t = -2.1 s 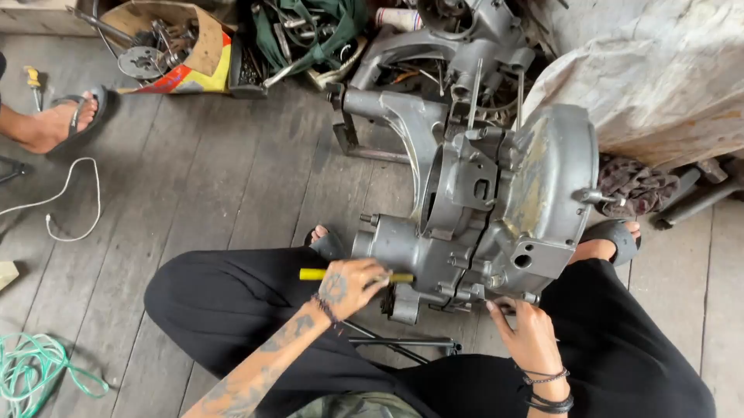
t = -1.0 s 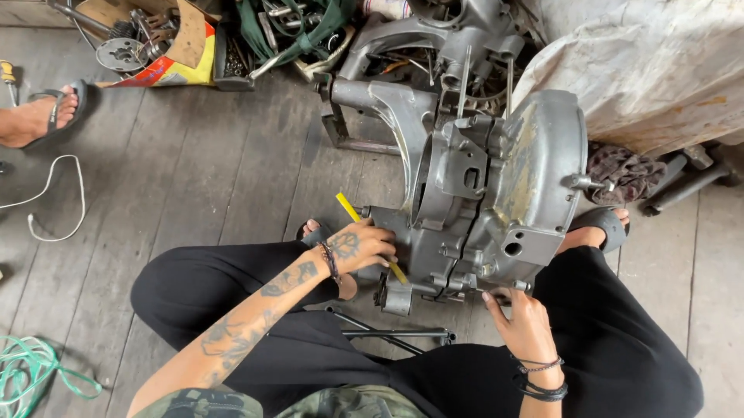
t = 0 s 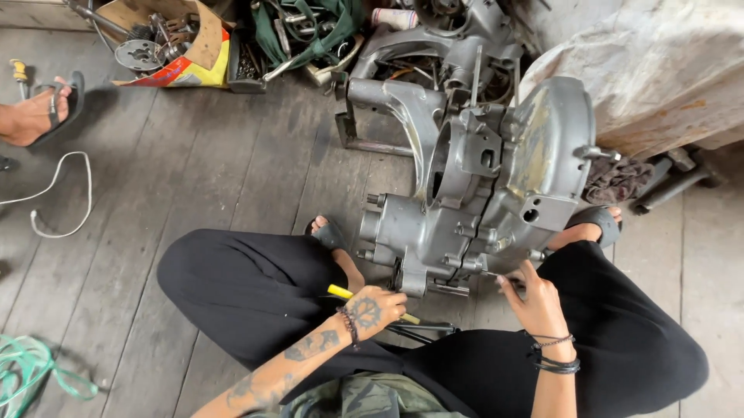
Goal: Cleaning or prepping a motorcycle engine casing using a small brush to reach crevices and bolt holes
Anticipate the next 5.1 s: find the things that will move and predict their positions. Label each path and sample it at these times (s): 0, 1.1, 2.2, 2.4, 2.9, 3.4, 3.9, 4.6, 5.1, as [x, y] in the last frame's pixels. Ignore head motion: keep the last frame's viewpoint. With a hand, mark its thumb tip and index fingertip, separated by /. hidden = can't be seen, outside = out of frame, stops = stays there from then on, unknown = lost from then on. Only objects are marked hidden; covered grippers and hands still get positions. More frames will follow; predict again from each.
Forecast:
small yellow-handled wire brush: [373, 304] [495, 253] [469, 252] [479, 247] [514, 257] [512, 264] [509, 260] [495, 277] [518, 284]
left hand: [397, 312]/[394, 315] [418, 191]/[413, 179] [414, 194]/[413, 180] [415, 194]/[412, 180] [417, 193]/[415, 178] stops
right hand: [502, 281]/[514, 278] [488, 255]/[490, 257] [465, 256]/[465, 257] [474, 246]/[474, 246] [497, 248]/[494, 249] [475, 253]/[486, 259] [479, 243]/[492, 250] [464, 268]/[476, 273] [486, 272]/[500, 277]

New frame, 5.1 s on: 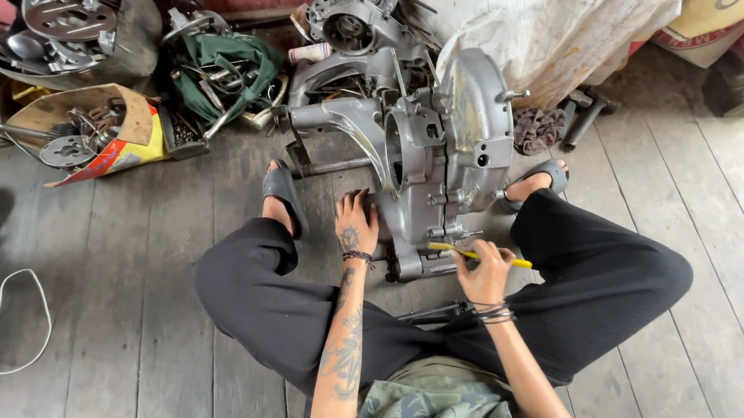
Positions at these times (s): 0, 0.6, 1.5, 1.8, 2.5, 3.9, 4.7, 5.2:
small yellow-handled wire brush: [480, 255] [476, 266] [456, 280] [459, 278] [412, 237] [434, 215] [438, 221] [428, 242]
left hand: [374, 204]/[369, 190] [375, 208]/[369, 193] [374, 206]/[368, 192] [374, 206]/[370, 192] [395, 239]/[388, 215] [406, 122]/[403, 114] [401, 131]/[391, 123] [401, 130]/[395, 122]
right hand: [452, 254]/[464, 254] [449, 268]/[464, 269] [437, 270]/[449, 277] [440, 265]/[452, 278] [415, 246]/[415, 226] [435, 223]/[422, 226] [440, 227]/[425, 230] [432, 245]/[416, 251]

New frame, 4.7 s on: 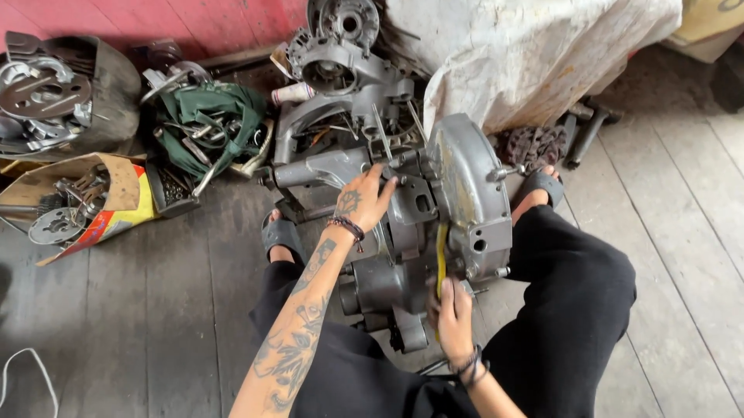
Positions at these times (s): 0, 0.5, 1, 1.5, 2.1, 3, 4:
small yellow-handled wire brush: [442, 276] [433, 300] [432, 323] [390, 256] [376, 221] [359, 198] [388, 233]
left hand: [392, 182]/[381, 169] [392, 182]/[384, 169] [371, 172]/[362, 157] [399, 243]/[403, 242] [409, 216]/[393, 220] [395, 194]/[376, 190] [388, 233]/[399, 188]
right hand: [445, 283]/[428, 286] [437, 303]/[421, 311] [436, 326]/[420, 328] [397, 303]/[397, 243] [493, 147]/[476, 137] [489, 146]/[484, 141] [512, 194]/[477, 147]

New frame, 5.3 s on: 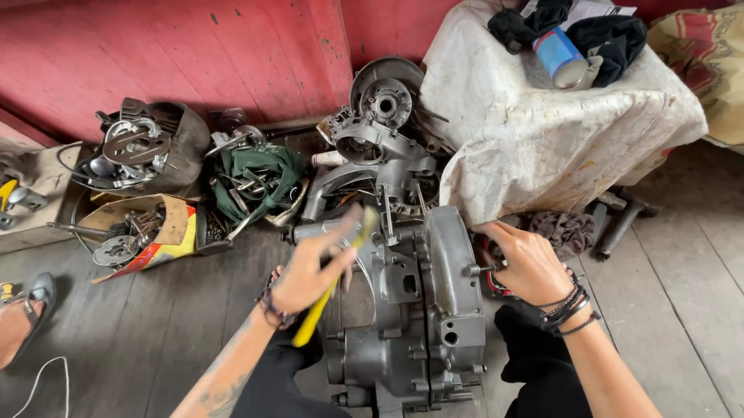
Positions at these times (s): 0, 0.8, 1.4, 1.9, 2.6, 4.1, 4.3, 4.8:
small yellow-handled wire brush: [335, 279] [406, 299] [391, 341] [387, 330] [383, 305] [394, 309] [400, 292] [399, 315]
left hand: [353, 252]/[361, 213] [389, 258]/[380, 224] [387, 236]/[389, 219] [387, 232]/[401, 218] [386, 237]/[406, 229] [383, 229]/[410, 233] [385, 232]/[403, 234] [385, 233]/[410, 234]
right hand: [494, 259]/[478, 232] [402, 325]/[398, 293] [383, 381]/[384, 350] [381, 364]/[380, 336] [378, 338]/[376, 309] [394, 346]/[388, 318] [397, 318]/[393, 293] [399, 354]/[391, 326]

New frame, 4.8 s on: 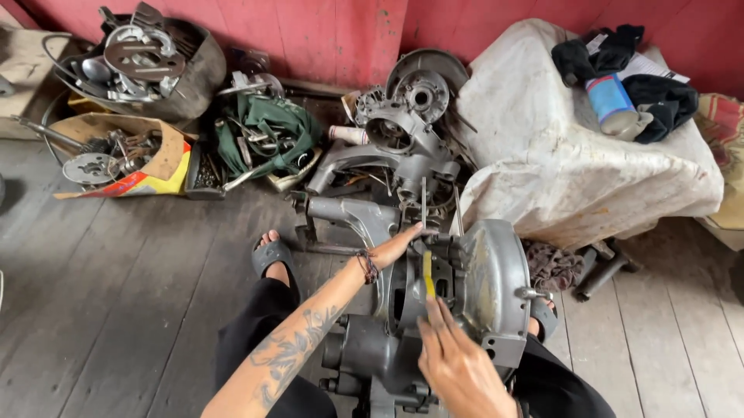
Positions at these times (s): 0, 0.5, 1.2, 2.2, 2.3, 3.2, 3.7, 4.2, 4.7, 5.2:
small yellow-handled wire brush: [436, 313] [439, 348] [442, 359] [433, 352] [443, 354] [433, 359] [433, 366] [435, 347] [443, 365] [442, 368]
left hand: [421, 226]/[438, 233] [421, 223]/[438, 227] [424, 228]/[440, 229] [427, 234]/[443, 233] [437, 236]/[443, 230] [413, 234]/[432, 227] stops
right hand: [428, 352]/[426, 323] [442, 384]/[437, 370] [460, 379]/[449, 371] [411, 392]/[419, 359] [411, 413]/[425, 361] [425, 328]/[424, 303] [424, 339]/[420, 310] [426, 321]/[422, 293] [431, 340]/[429, 307] [431, 342]/[425, 309]

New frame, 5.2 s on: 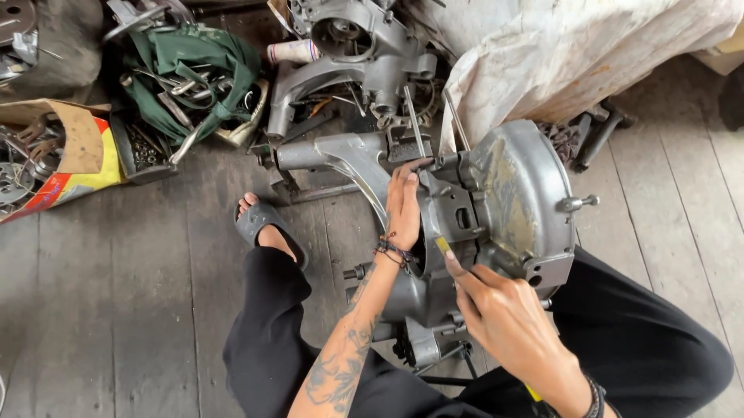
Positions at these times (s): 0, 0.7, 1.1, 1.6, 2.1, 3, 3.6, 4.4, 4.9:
small yellow-handled wire brush: [486, 316] [483, 309] [482, 316] [482, 317] [500, 302] [496, 288] [507, 296] [497, 305] [484, 286]
right hand: [467, 292]/[451, 260] [462, 284]/[446, 255] [461, 294]/[442, 257] [465, 290]/[448, 251] [472, 271]/[457, 252] [473, 259]/[461, 246] [475, 260]/[461, 256] [471, 271]/[470, 246] [465, 257]/[465, 231]

